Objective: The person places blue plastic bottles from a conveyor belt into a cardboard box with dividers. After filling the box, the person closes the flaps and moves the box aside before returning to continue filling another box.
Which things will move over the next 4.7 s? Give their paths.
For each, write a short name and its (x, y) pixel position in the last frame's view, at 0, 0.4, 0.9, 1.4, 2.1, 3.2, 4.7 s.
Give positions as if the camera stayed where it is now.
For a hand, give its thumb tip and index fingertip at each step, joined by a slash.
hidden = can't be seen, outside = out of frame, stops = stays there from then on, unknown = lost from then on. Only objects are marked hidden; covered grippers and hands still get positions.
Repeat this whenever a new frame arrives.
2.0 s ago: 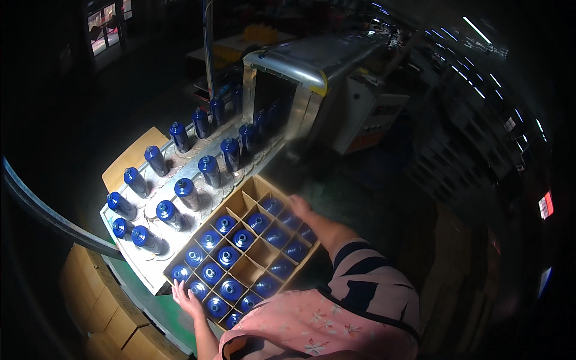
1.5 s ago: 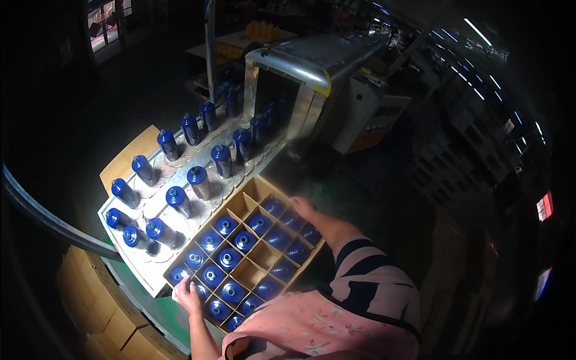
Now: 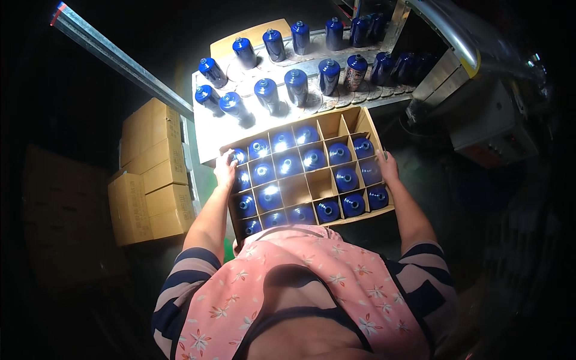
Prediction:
cardboard box with dividers: (304, 178) (312, 184) (316, 187) (319, 195) (312, 208) (308, 211) (304, 197)
blue plastic bottle: (208, 99) (208, 99) (208, 99) (208, 99) (316, 89) (321, 89) hidden
left hand: (236, 162)/(232, 151) (242, 169)/(236, 157) (246, 173)/(242, 160) (253, 140)/(247, 130) (321, 91)/(318, 79) (321, 93)/(323, 83) (215, 170)/(210, 165)
right hand: (378, 151)/(379, 158) (387, 159)/(388, 164) (392, 160)/(395, 161) (398, 170)/(399, 171) (392, 185)/(394, 186) (382, 189)/(386, 188) (312, 157)/(314, 147)

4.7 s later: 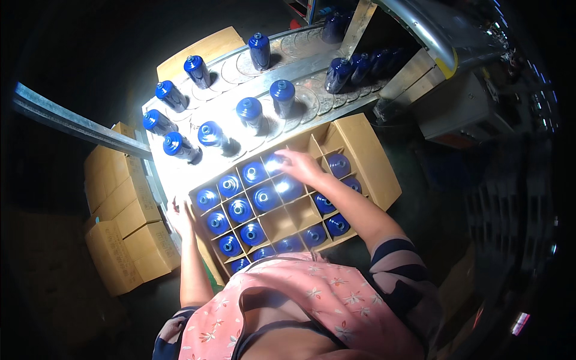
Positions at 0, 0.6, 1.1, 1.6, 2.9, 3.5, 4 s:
cardboard box with dividers: (279, 205) (289, 199) (287, 210) (281, 235) (326, 209) (317, 240) (322, 209)
blue plastic bottle: (276, 165) (281, 159) (364, 89) (362, 83) hidden hidden hidden
blue plastic bottle: (337, 166) (337, 166) (337, 166) (337, 166) (322, 53) (236, 78) (210, 79)
blue plastic bottle: (254, 174) (254, 174) (254, 174) (254, 174) (254, 174) (254, 174) (289, 178)
left hand: (184, 196)/(178, 192) (214, 206)/(201, 198) (202, 222)/(191, 215) (197, 255)/(185, 246) (236, 201)/(230, 196) (244, 226)/(242, 218) (230, 198)/(227, 192)
right hand: (280, 166)/(280, 155) (282, 160)/(283, 151) (392, 78)/(393, 76) (365, 75)/(369, 75) (358, 35)/(359, 28) (239, 64)/(241, 57) (297, 182)/(293, 170)

